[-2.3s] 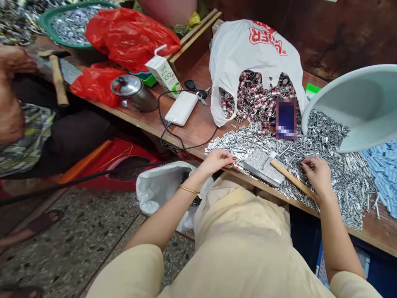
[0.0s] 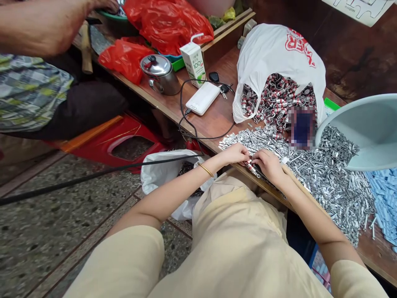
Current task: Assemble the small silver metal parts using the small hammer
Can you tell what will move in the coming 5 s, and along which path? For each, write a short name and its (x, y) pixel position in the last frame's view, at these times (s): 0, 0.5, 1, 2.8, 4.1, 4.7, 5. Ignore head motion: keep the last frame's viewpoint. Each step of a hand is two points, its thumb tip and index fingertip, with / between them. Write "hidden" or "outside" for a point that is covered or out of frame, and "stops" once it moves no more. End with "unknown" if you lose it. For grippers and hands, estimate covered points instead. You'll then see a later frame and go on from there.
small wooden-handled hammer: (305, 190) (310, 190) (315, 190) (296, 190) (313, 190) stops
red and silver keychain clasp: (252, 167) (252, 167) (251, 167) (254, 169) (261, 167) (264, 169) (268, 173)
left hand: (248, 160)/(247, 164) (248, 161)/(248, 163) (248, 161)/(247, 164) (248, 162)/(252, 162) (260, 168)/(261, 163) (262, 167)/(261, 170) (265, 171)/(265, 175)
right hand: (253, 159)/(253, 161) (254, 158)/(254, 160) (298, 184)/(296, 179) (282, 183)/(272, 168) (263, 162)/(259, 168) (270, 168)/(265, 167) (274, 174)/(269, 171)

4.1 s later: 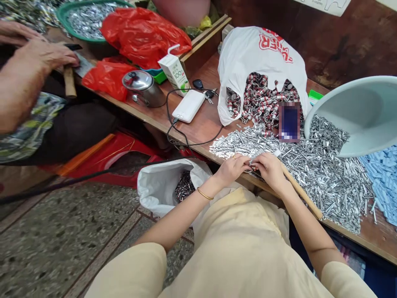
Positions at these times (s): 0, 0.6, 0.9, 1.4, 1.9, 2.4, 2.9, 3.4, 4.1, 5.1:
red and silver keychain clasp: (251, 166) (253, 167) (257, 170) (259, 175) (257, 176) (260, 178) (245, 169) (239, 164) (242, 165) (243, 166)
small silver metal lever: hidden hidden hidden hidden hidden hidden hidden (304, 167) (254, 160) (242, 157)
left hand: (251, 167)/(251, 162) (251, 165)/(251, 168) (254, 169)/(254, 173) (257, 177)/(252, 182) (252, 174)/(250, 182) (259, 180)/(258, 185) (248, 164)/(244, 164) (242, 160)/(237, 160) (243, 161)/(240, 160) (241, 161)/(240, 161)
right hand: (253, 161)/(250, 167) (259, 166)/(255, 165) (262, 171)/(257, 168) (264, 179)/(258, 176) (262, 180)/(256, 176) (266, 182)/(260, 180) (308, 162)/(306, 165) (306, 168)/(305, 170) (254, 160)/(257, 161) (246, 160)/(244, 161)

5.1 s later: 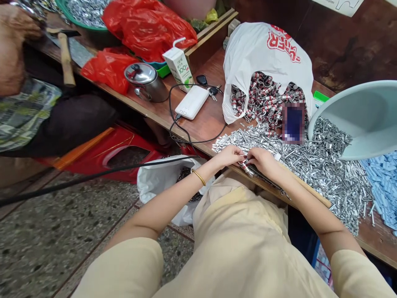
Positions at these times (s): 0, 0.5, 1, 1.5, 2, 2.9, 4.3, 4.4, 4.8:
small wooden-handled hammer: (301, 183) (301, 183) (301, 183) (301, 183) (312, 184) (290, 186) (292, 184) (304, 188) (309, 190)
red and silver keychain clasp: (246, 166) (246, 167) (246, 166) (246, 166) (246, 167) (247, 168) (247, 167) (245, 168) (259, 173)
left hand: (244, 161)/(244, 161) (245, 162)/(244, 161) (246, 165)/(244, 162) (245, 163)/(244, 163) (246, 162)/(242, 163) (244, 161)/(242, 164) (244, 160)/(243, 165) (246, 160)/(247, 161) (256, 163)/(257, 165)
right hand: (250, 160)/(248, 161) (250, 158)/(249, 160) (250, 156)/(246, 153) (248, 158)/(245, 153) (293, 174)/(291, 172) (273, 180)/(261, 165) (275, 177)/(266, 163) (285, 175)/(278, 162) (281, 182)/(283, 167)

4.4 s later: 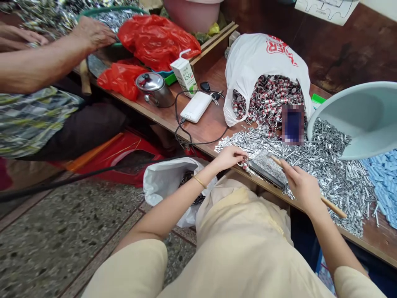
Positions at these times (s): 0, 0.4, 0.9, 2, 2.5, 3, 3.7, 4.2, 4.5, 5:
red and silver keychain clasp: (246, 166) (260, 170) (263, 164) (262, 160) (261, 160) (260, 164) (261, 170) (265, 170) (248, 166) (245, 163)
left hand: (247, 158)/(248, 159) (256, 160)/(258, 162) (255, 161)/(260, 163) (261, 161)/(262, 158) (260, 160)/(261, 157) (258, 161)/(258, 164) (260, 169)/(258, 175) (265, 168)/(266, 170) (250, 164)/(248, 164) (246, 160)/(242, 161)
right hand: (285, 172)/(279, 160) (281, 179)/(283, 164) (301, 165)/(297, 162) (269, 160)/(265, 159) (265, 158)/(261, 161) (265, 162)/(261, 163) (266, 171)/(260, 169) (270, 171)/(265, 170) (326, 167)/(324, 170) (315, 161)/(314, 163)

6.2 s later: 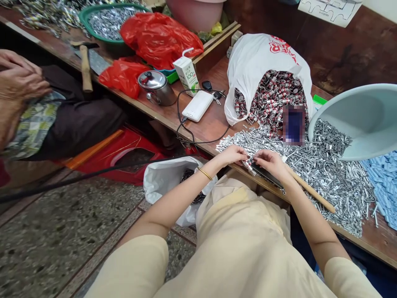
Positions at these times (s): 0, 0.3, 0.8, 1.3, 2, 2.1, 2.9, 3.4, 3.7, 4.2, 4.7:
small wooden-handled hammer: (307, 186) (307, 186) (307, 186) (307, 186) (307, 186) (307, 186) (291, 185) (291, 184) (290, 187) (292, 186) (304, 195)
right hand: (254, 160)/(254, 159) (255, 161)/(253, 161) (253, 161)/(251, 161) (254, 160)/(251, 161) (255, 158)/(252, 158) (257, 159)/(253, 159) (274, 177)/(265, 162) (276, 179)/(264, 164) (275, 182)/(262, 164) (276, 179)/(264, 161) (292, 185)/(284, 173)

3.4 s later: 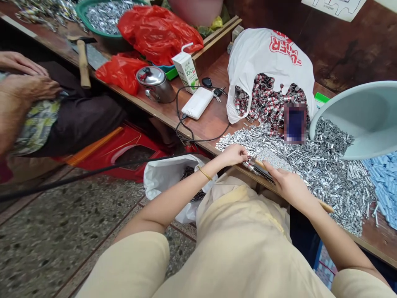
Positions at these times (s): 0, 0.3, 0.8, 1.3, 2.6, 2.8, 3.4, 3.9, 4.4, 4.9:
small wooden-handled hammer: (292, 183) (290, 186) (293, 185) (304, 194) (305, 197) (291, 191) (286, 188) (301, 193) (295, 190) (293, 186)
left hand: (246, 158)/(246, 161) (246, 159)/(246, 161) (246, 159)/(248, 163) (246, 160)/(252, 163) (253, 157)/(251, 149) (252, 157)/(251, 150) (251, 158)/(249, 150) (248, 161)/(256, 152) (249, 162)/(259, 161) (222, 178)/(223, 178)
right hand: (276, 178)/(264, 162) (275, 181)/(262, 163) (276, 177)/(264, 160) (292, 183)/(285, 171) (293, 187)/(291, 184) (283, 188)/(277, 171) (278, 187)/(268, 166) (293, 187)/(286, 170) (285, 181)/(281, 169) (299, 180)/(299, 174)

